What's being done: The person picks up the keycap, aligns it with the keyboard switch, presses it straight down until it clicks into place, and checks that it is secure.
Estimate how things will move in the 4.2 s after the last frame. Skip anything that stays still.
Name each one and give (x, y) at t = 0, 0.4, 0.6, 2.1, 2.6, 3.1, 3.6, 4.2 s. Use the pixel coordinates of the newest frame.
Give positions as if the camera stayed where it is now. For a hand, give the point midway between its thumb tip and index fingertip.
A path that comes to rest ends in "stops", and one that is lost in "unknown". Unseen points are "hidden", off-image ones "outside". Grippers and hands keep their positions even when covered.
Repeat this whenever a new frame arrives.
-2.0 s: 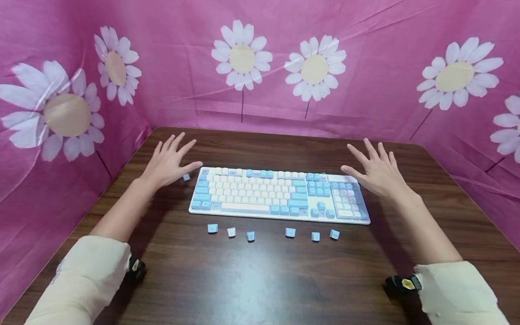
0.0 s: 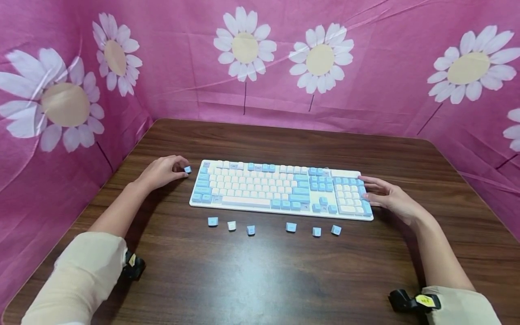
light blue keycap: (188, 169) (188, 169) (188, 170) (192, 160) (195, 158) (198, 157) (201, 158) (204, 160)
left hand: (189, 171) (190, 171) (190, 171) (194, 161) (197, 159) (201, 158) (204, 159) (207, 161)

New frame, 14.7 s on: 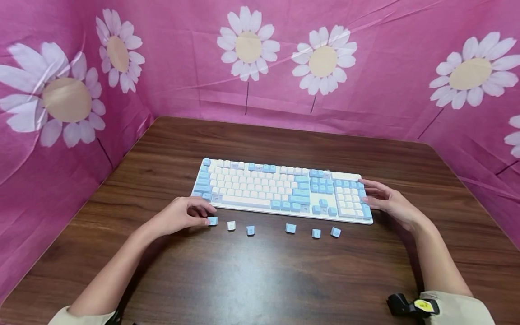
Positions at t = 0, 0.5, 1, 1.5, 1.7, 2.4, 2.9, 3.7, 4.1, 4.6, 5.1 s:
wider light blue keycap: (212, 220) (213, 221) (213, 220) (213, 219) (214, 217) (213, 213) (214, 204) (215, 194) stops
left hand: (216, 219) (217, 225) (217, 224) (218, 223) (218, 221) (217, 215) (218, 206) (219, 197) stops

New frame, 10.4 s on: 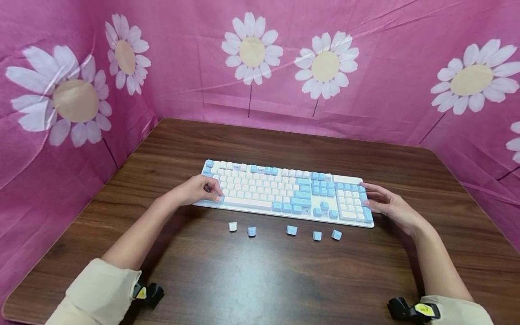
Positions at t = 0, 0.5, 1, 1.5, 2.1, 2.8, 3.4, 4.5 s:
left hand: (224, 200) (224, 200) (224, 200) (224, 200) (222, 200) (221, 198) (226, 201) (239, 231)

